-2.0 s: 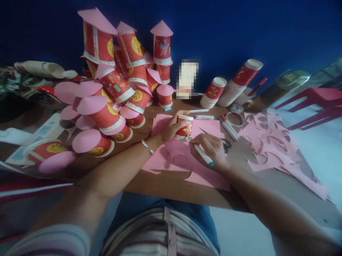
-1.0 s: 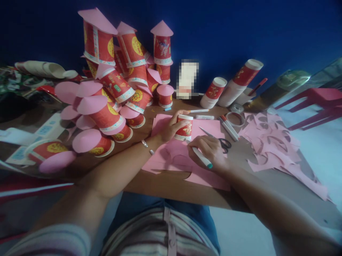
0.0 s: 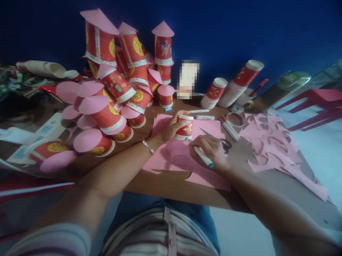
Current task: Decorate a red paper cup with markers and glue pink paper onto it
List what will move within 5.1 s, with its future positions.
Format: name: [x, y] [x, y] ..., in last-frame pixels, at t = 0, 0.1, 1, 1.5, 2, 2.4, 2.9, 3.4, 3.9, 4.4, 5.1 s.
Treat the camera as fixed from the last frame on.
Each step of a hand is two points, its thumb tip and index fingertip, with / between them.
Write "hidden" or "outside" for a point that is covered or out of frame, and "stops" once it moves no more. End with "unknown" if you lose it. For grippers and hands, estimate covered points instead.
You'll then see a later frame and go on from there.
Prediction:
red paper cup: [184, 128] [184, 128] [184, 128] [184, 128] [185, 129] [185, 129] [184, 129] [184, 126] [184, 126] [186, 126] [181, 121]
white marker with green end: [203, 156] [203, 156] [204, 161] [203, 159] [201, 158] [203, 162] [204, 162] [204, 157] [203, 134] [207, 132] [205, 134]
left hand: [187, 122]/[188, 115] [187, 121]/[188, 115] [187, 122]/[187, 114] [187, 123]/[188, 114] [188, 123]/[188, 115] [188, 123]/[189, 115] [190, 123]/[189, 114] [189, 121]/[187, 113] [191, 122]/[187, 113] [185, 112]/[192, 120] [182, 110]/[187, 117]
right hand: [192, 144]/[192, 149] [193, 144]/[192, 149] [192, 147]/[190, 153] [191, 145]/[191, 151] [191, 145]/[189, 150] [190, 148]/[189, 154] [191, 147]/[190, 154] [192, 143]/[188, 142] [185, 141]/[195, 120] [187, 140]/[199, 119] [195, 135]/[198, 121]

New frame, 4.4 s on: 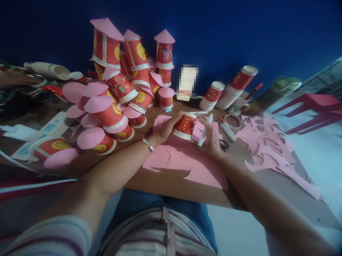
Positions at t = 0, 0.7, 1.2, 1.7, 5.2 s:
red paper cup: [185, 127] [180, 121] [180, 121] [180, 121] hidden
white marker with green end: [205, 132] [203, 134] [203, 133] [202, 134] [196, 139]
left hand: [184, 112]/[191, 121] [182, 111]/[187, 117] [181, 112]/[183, 116] [184, 113]/[183, 116] unknown
right hand: [186, 140]/[197, 119] [194, 135]/[196, 121] [195, 132]/[195, 122] [194, 135]/[193, 125] [190, 136]/[188, 137]

